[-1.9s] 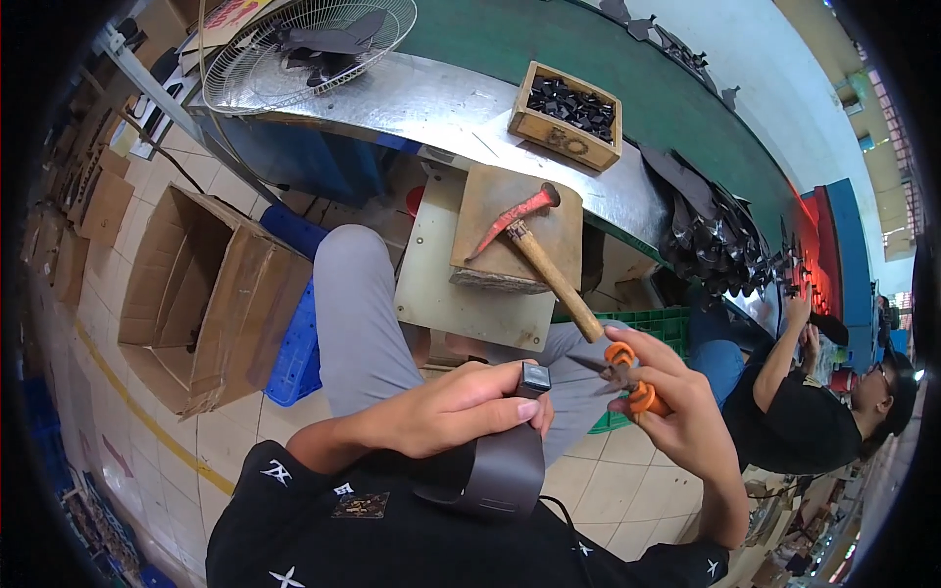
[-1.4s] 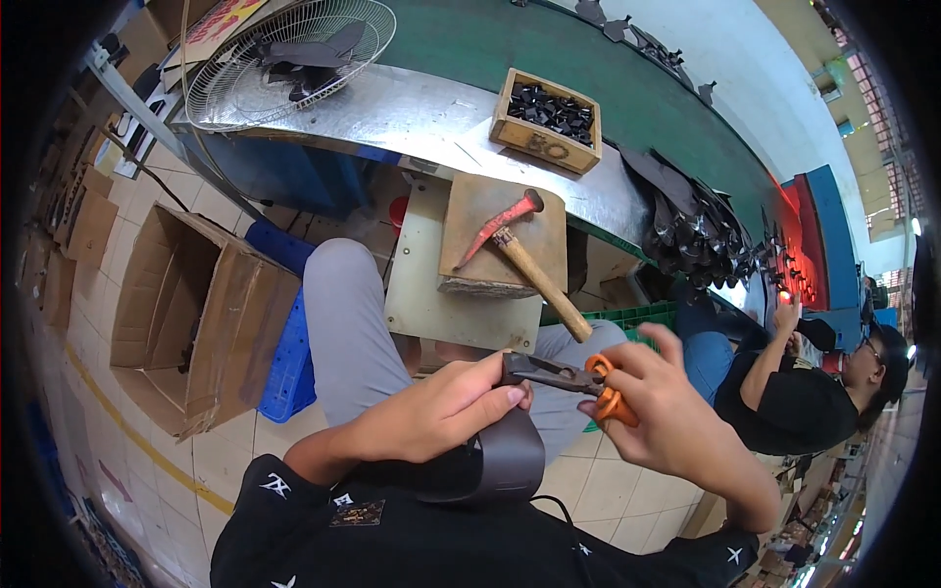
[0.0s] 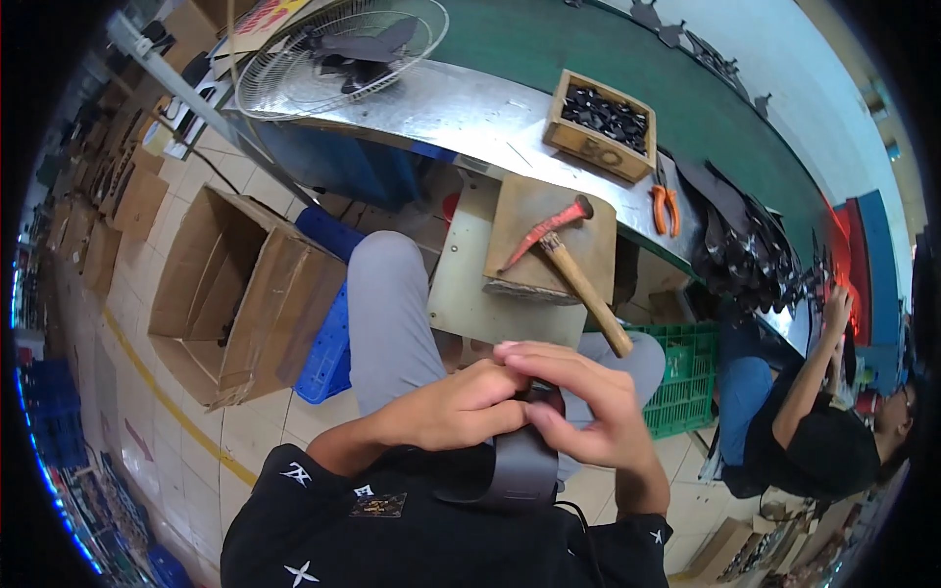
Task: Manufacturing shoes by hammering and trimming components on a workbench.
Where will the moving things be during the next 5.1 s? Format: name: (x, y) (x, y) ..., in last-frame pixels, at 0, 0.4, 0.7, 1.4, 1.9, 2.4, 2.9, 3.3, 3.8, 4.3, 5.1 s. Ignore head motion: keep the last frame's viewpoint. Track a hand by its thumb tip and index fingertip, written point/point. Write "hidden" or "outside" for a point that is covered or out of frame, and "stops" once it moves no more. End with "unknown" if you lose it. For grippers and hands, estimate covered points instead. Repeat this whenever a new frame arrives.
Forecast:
red-headed hammer with wooden handle: (568, 266) (568, 266) (568, 266) (568, 266) (568, 266) (568, 266) (562, 283) (650, 422) (655, 412) (699, 342) (673, 244)
black heeled shoe sole with white label: (522, 460) (516, 450) (528, 449) (356, 150) (296, 73) stops
black heeled shoe sole: hidden hidden hidden hidden hidden (825, 198) (501, 284) (525, 255) (525, 255) (525, 255) (525, 263)
small black heel tip: hidden hidden hidden hidden hidden hidden hidden hidden hidden (622, 133) (621, 233)
left hand: (532, 410)/(550, 406) (522, 394)/(525, 403) (533, 397)/(539, 404) (341, 119)/(336, 118) (721, 559)/(786, 561) (662, 347)/(688, 166) (534, 229)/(548, 222) (558, 163)/(538, 141) (565, 123)/(563, 121) (617, 121)/(620, 132) (583, 207)/(581, 174)
right hand: (535, 410)/(516, 362) (535, 379)/(511, 342) (543, 378)/(523, 349) (684, 335)/(687, 312) (808, 275)/(823, 285) (804, 246)/(810, 213) (560, 331)/(597, 298) (629, 412)/(629, 403) (640, 398)/(632, 389) (677, 330)/(672, 311) (631, 247)/(629, 239)

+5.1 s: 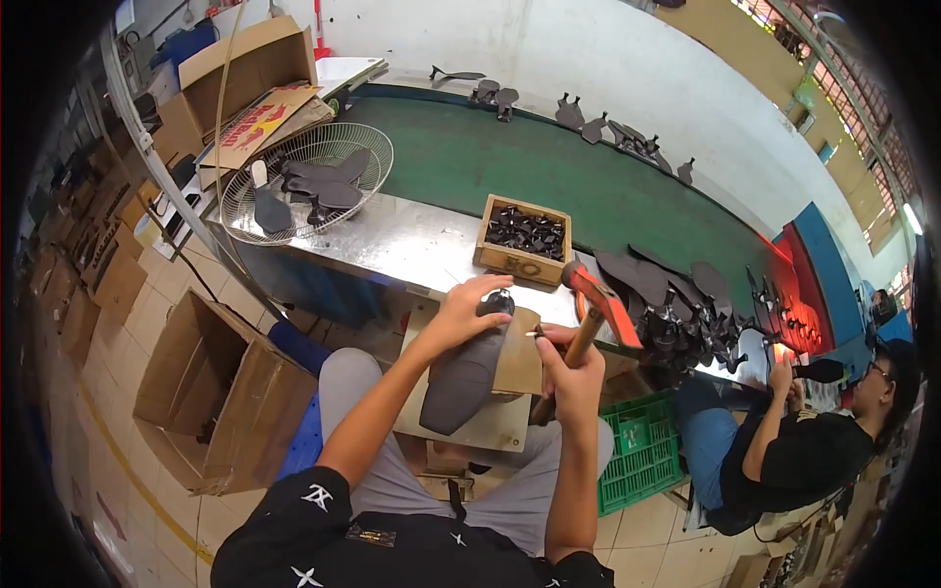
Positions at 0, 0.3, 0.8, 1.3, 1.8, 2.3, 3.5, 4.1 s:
red-headed hammer with wooden handle: (585, 332) (553, 302) (510, 317) (560, 328) (539, 346) (541, 352) (626, 373) (502, 356)
black heeled shoe sole: (468, 367) (482, 395) (485, 403) (486, 398) (483, 399) (483, 402) (484, 405) (476, 499)
small black heel tip: (537, 332) (518, 315) (512, 320) (507, 325) (505, 324) (503, 326) (503, 331) (511, 424)
left hand: (509, 315)/(505, 287) (506, 338)/(504, 318) (501, 340)/(504, 320) (505, 337)/(505, 323) (506, 335)/(508, 318) (498, 338)/(502, 321) (499, 362)/(484, 287) (497, 451)/(502, 444)
right hand: (546, 342)/(545, 336) (524, 326)/(523, 318) (512, 334)/(515, 320) (547, 339)/(541, 332) (530, 363)/(534, 334) (531, 373)/(538, 341) (575, 388)/(590, 347) (512, 379)/(512, 349)

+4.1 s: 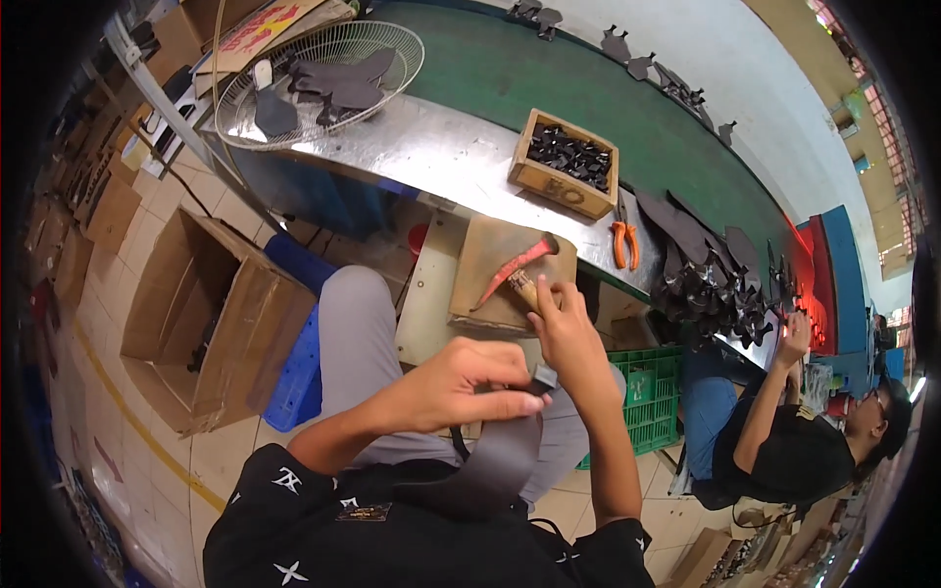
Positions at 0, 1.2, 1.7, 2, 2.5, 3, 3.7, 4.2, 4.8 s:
red-headed hammer with wooden handle: (526, 288) (524, 300) (524, 300) (524, 300) (524, 300) (524, 300) (524, 300) (549, 345) (626, 455)
black heeled shoe sole: (497, 459) (496, 521) (503, 519) (514, 497) (649, 429) (648, 416) stops
black heeled shoe sole: hidden hidden hidden hidden hidden (741, 312) (637, 322) (498, 332) (553, 259)
small black heel tip: (545, 378) (553, 443) (562, 440) hidden hidden hidden hidden hidden hidden
left hand: (529, 409)/(532, 399) (539, 462)/(539, 500) (555, 460)/(556, 488) (556, 437)/(556, 447) (574, 418)/(575, 410) (536, 390)/(543, 381) (629, 353)/(671, 270) (528, 268)/(533, 216) (535, 161)/(529, 152)
right hand: (536, 317)/(540, 282) (592, 445)/(527, 440) (560, 462)/(538, 420) (552, 424)/(544, 401) (717, 421)/(717, 410) (742, 303)/(744, 307) (765, 352)/(725, 315) (574, 383)/(594, 352) (599, 446)/(597, 441)

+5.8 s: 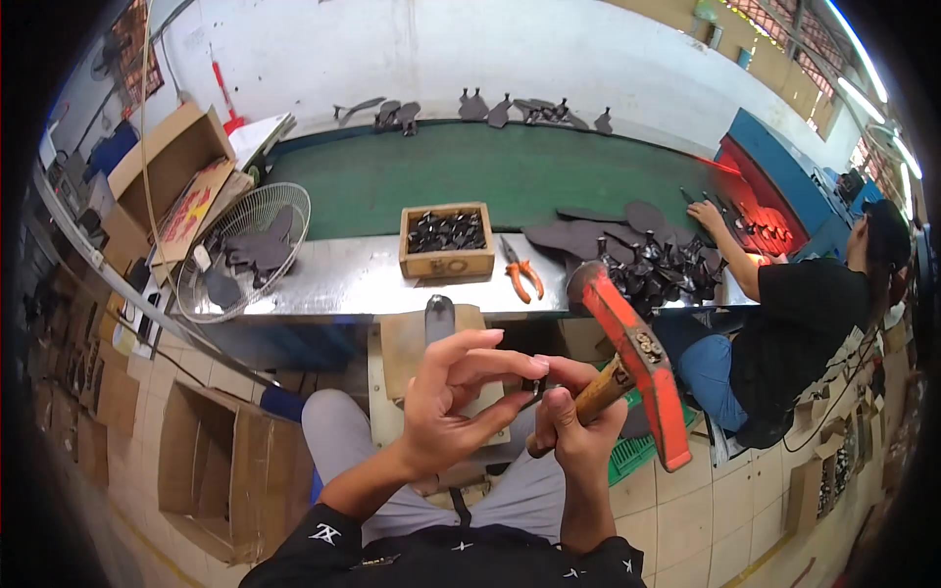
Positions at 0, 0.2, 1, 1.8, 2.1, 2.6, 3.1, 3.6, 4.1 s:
red-headed hammer with wooden handle: (615, 379) (602, 388) (560, 364) (462, 296) (442, 322) (487, 324) (481, 324) (476, 323) (452, 373)
black heeled shoe sole: (440, 323) (440, 323) (440, 323) (449, 400) (446, 405) (445, 403) (446, 403) (440, 407) (385, 483)
small black heel tip: (535, 385) (516, 391) (497, 386) hidden hidden (449, 325) (449, 321) (446, 336) (443, 421)
left hand: (522, 405)/(493, 325) (510, 407)/(485, 326) (484, 400)/(476, 330) (449, 334)/(445, 319) (450, 337)/(446, 319) (446, 335)/(447, 319) (452, 342)/(416, 290) (444, 353)/(443, 339) (439, 449)/(453, 448)
right hand: (551, 387)/(540, 365) (526, 405)/(526, 378) (503, 394)/(501, 374) (456, 321)/(458, 314) (454, 328)/(454, 318) (486, 343)/(477, 332) (474, 349)/(474, 324) (473, 349)/(474, 342) (455, 384)/(449, 355)

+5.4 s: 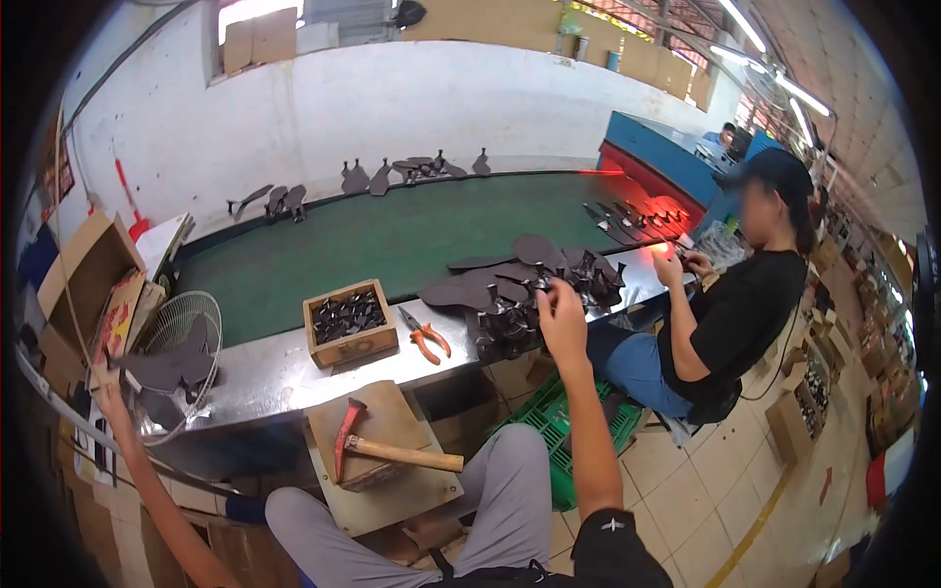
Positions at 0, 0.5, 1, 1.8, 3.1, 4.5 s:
red-headed hammer with wooden handle: (382, 450) (382, 450) (397, 450) (527, 486) (451, 421) (383, 378)
black heeled shoe sole: (541, 290) (480, 255) (296, 456) (336, 440) (336, 440) (393, 479)
small black heel tip: hidden hidden hidden hidden (387, 446) (363, 404)
left hand: (111, 379)/(109, 371) (329, 402)/(292, 346) (294, 438)/(250, 403) (324, 321)/(326, 318) (372, 456)/(359, 424) (371, 419)/(359, 406)
right hand: (539, 293)/(547, 288) (495, 226)/(489, 241) (436, 476)/(429, 434) (506, 500)/(502, 501) (392, 456)/(391, 426) (369, 406)/(372, 400)

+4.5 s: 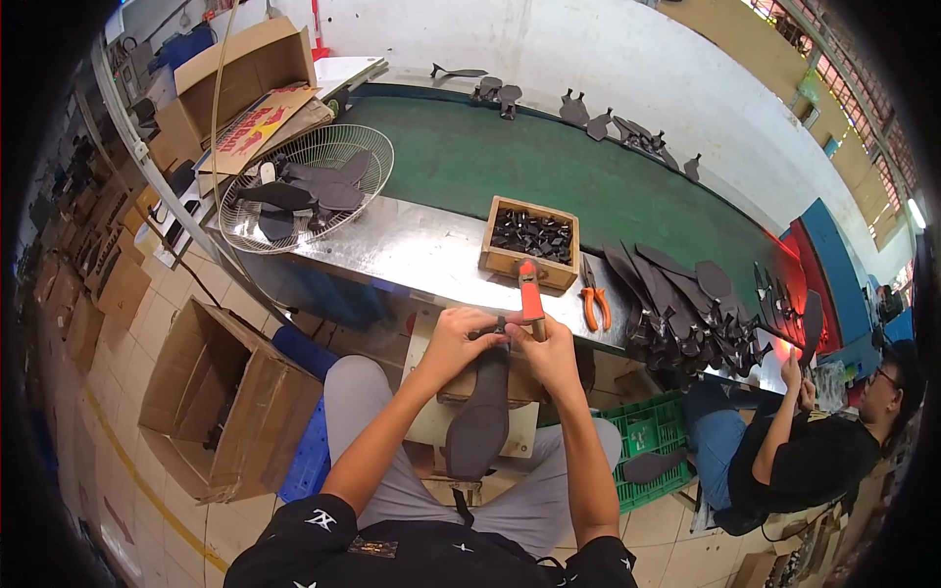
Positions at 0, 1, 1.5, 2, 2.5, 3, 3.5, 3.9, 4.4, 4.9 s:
red-headed hammer with wooden handle: (534, 309) (603, 350) (527, 352) (511, 363) (519, 380) (519, 380) (519, 380) (519, 380) (519, 380) (547, 412)
black heeled shoe sole: (482, 409) (484, 410) (489, 416) (483, 502) (489, 561) (486, 560) (442, 392) (336, 183) hidden hidden
black heeled shoe sole: hidden hidden hidden hidden hidden hidden hidden (653, 297) (543, 261) (458, 416)
small black heel tip: (501, 323) (505, 331) (504, 372) (502, 429) (539, 489) hidden hidden hidden hidden hidden
left hand: (502, 342)/(495, 322) (501, 349)/(499, 311) (497, 363)/(497, 319) (497, 454)/(488, 451) (519, 519)/(523, 519) (512, 514)/(523, 495) (453, 400)/(456, 378) (294, 190)/(281, 177) (555, 327)/(535, 248) (482, 314)/(482, 292)
right hand: (509, 330)/(512, 324) (585, 383)/(587, 346) (524, 379)/(531, 349) (526, 387)/(521, 353) (546, 510)/(519, 483) (517, 501)/(498, 470) (616, 361)/(628, 341) (658, 315)/(668, 305) (585, 258)/(564, 248) (562, 438)/(572, 412)

